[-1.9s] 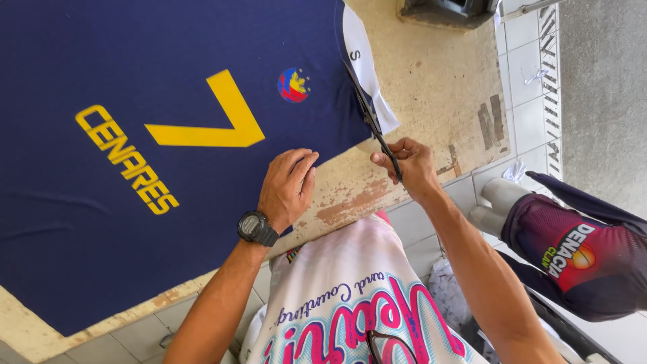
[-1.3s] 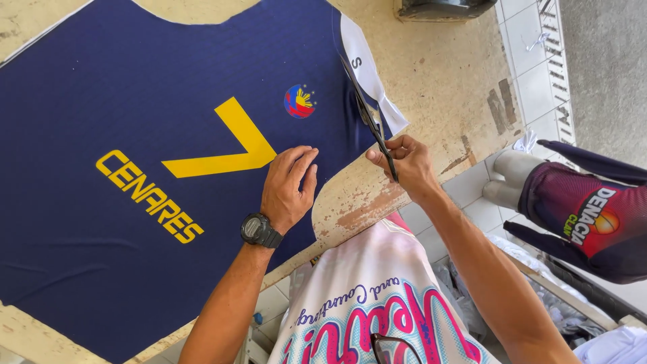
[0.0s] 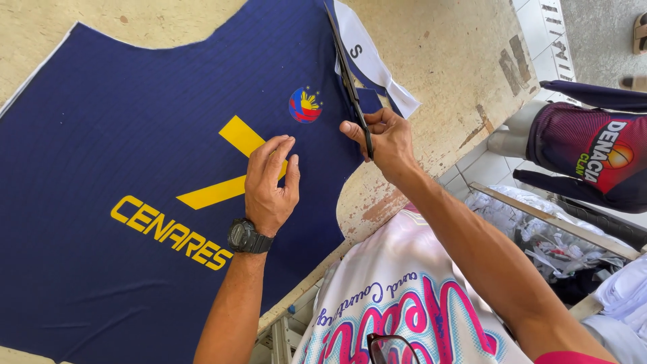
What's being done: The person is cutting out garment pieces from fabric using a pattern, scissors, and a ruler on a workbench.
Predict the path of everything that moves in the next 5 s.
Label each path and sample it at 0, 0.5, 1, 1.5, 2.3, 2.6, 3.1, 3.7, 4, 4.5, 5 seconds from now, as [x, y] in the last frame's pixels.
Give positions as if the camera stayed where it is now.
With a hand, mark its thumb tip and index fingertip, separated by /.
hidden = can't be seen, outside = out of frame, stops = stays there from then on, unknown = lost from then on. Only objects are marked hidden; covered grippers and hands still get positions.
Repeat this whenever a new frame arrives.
black-handled tailor's scissors: [352, 93] [345, 83] [347, 73] [543, 181] [488, 100] [469, 77] [464, 67] [467, 82] stops
navy CENARES 7 jersey panel with white reverse: [172, 192] [172, 192] [172, 192] [172, 192] [172, 215] [175, 210] [181, 198] [180, 190] [183, 186] [200, 172] [208, 169]
white fabric scrap marked S: [362, 53] [362, 53] [362, 53] [399, 99] outside outside outside outside outside hidden hidden
left hand: [295, 156]/[296, 139] [281, 154]/[278, 136] [278, 154]/[273, 137] [421, 137]/[424, 135] [374, 149]/[375, 146] [370, 138]/[375, 146] [382, 191]/[385, 173] [283, 258]/[273, 249] [281, 260]/[270, 250] outside outside
right hand: [344, 124]/[360, 124] [332, 112]/[353, 116] [340, 92]/[353, 101] [534, 225]/[529, 210] [493, 133]/[498, 113] [479, 107]/[483, 90] [494, 105]/[483, 106] [400, 136]/[383, 127] [386, 122]/[366, 112] [354, 167]/[333, 154] [332, 216]/[317, 203]

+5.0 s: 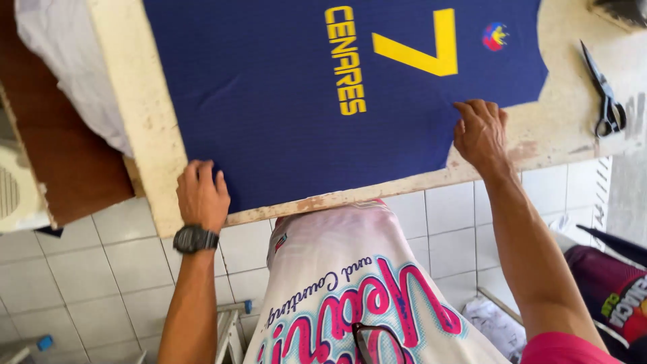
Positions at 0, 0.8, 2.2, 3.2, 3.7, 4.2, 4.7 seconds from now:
navy CENARES 7 jersey panel with white reverse: [354, 61] [335, 59] [336, 59] [337, 61] [339, 60] [345, 58] [345, 58]
left hand: [219, 173]/[211, 163] [238, 212]/[236, 206] [228, 209]/[231, 207] [229, 208]/[232, 198] [245, 206]/[232, 200] [232, 207]/[224, 195] [224, 203]/[224, 204]
right hand: [459, 121]/[455, 102] [428, 172]/[429, 162] [431, 167]/[430, 164] [432, 164]/[432, 163] [427, 129]/[432, 129] stops

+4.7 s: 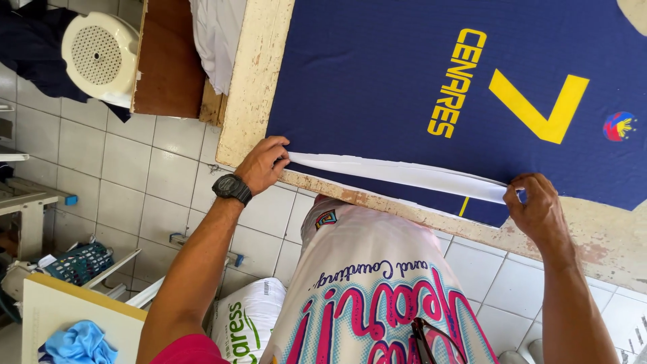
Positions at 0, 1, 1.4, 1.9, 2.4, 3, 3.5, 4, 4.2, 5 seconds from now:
navy CENARES 7 jersey panel with white reverse: [462, 85] [464, 85] [461, 85] [462, 84] [463, 84] [475, 33] [472, 10] [472, 12] [471, 14] [458, 21]
left hand: [287, 159]/[286, 160] [277, 159]/[280, 151] [274, 156]/[279, 139] [275, 147]/[270, 146] [269, 125]/[271, 123] outside outside outside outside outside
right hand: [507, 191]/[511, 188] [506, 197]/[511, 187] [508, 195]/[510, 187] [514, 197]/[515, 186] [524, 189]/[524, 181] [634, 10]/outside outside outside outside outside

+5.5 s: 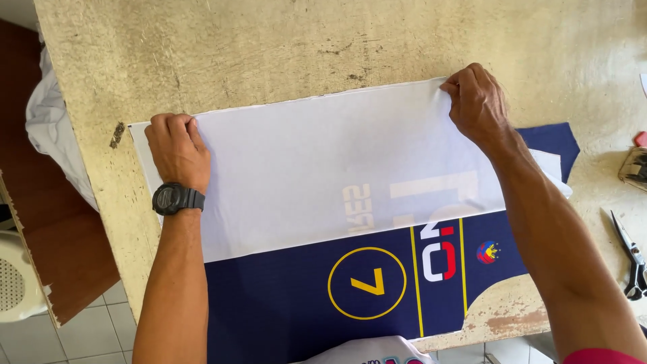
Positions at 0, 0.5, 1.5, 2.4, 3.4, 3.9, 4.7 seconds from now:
navy CENARES 7 jersey panel with white reverse: [339, 172] [338, 171] [394, 174] [413, 166] [369, 165] [359, 169] [359, 169]
left hand: [188, 121]/[189, 123] [186, 118]/[186, 120] [545, 165]/[545, 161] [544, 128]/[548, 126] [361, 97]/[350, 86] [464, 233]/[436, 202] [571, 217]/[555, 180]
right hand: [443, 80]/[457, 88] [447, 77]/[457, 81] [570, 249]/[574, 242] [576, 207]/[576, 200] [558, 177]/[554, 165] [577, 206]/[566, 200] outside

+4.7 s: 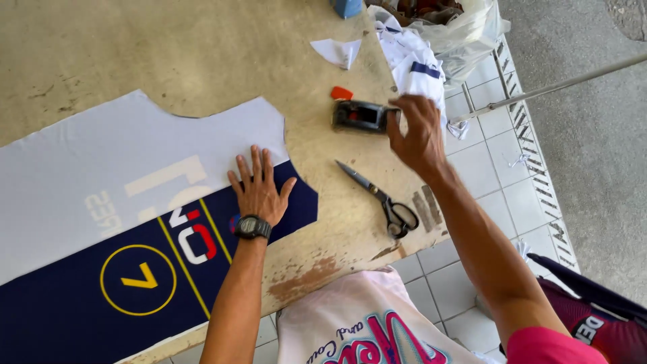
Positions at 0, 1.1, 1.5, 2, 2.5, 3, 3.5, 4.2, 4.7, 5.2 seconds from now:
cream wooden drawer: hidden hidden [229, 313] [239, 322] outside [248, 363] [248, 363] [244, 346] hidden hidden
wooden ruler: hidden hidden hidden hidden [287, 336] [287, 336] outside outside outside [194, 358]
worn brown paper pattern: hidden hidden hidden outside outside [206, 360] outside outside hidden hidden
left hand: [295, 179]/[266, 150] [301, 321]/[301, 328] [249, 310]/[246, 299] [269, 345]/[258, 321] outside [275, 327]/[274, 317] outside outside [149, 304]/[129, 276] [165, 324]/[139, 309]
right hand: [390, 114]/[387, 105] [353, 269]/[349, 263] outside outside outside outside outside [352, 350]/[349, 328] [341, 211]/[341, 206] [328, 96]/[349, 86]

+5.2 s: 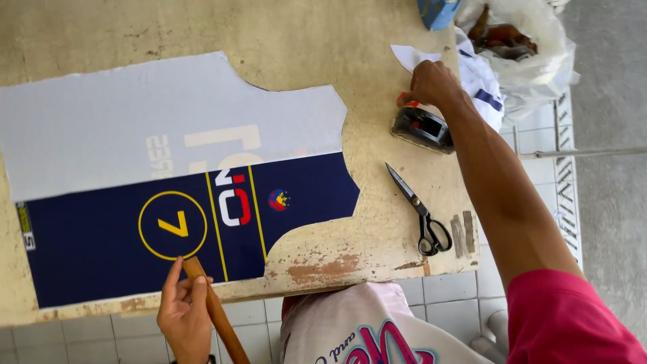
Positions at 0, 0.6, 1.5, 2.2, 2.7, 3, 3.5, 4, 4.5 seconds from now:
wooden ruler: [219, 318] [306, 196] [346, 237] [341, 199] stops
red tailor's chalk: [408, 100] hidden hidden hidden hidden hidden [386, 207] [336, 138] [358, 126]
left hand: [199, 279]/[179, 258] [266, 153]/[255, 132] [333, 229]/[335, 201] [327, 150]/[329, 137] [338, 160]/[332, 142] [337, 160]/[332, 141] [339, 159]/[331, 140] [336, 163]/[335, 147] [331, 159]/[332, 140]
right hand: [395, 105]/[419, 102] [395, 176]/[391, 192] [345, 252]/[349, 243] [339, 244]/[352, 233] [342, 247]/[352, 238] [343, 247]/[353, 239] [372, 206]/[379, 190] [343, 135]/[337, 133] [376, 128]/[358, 122]

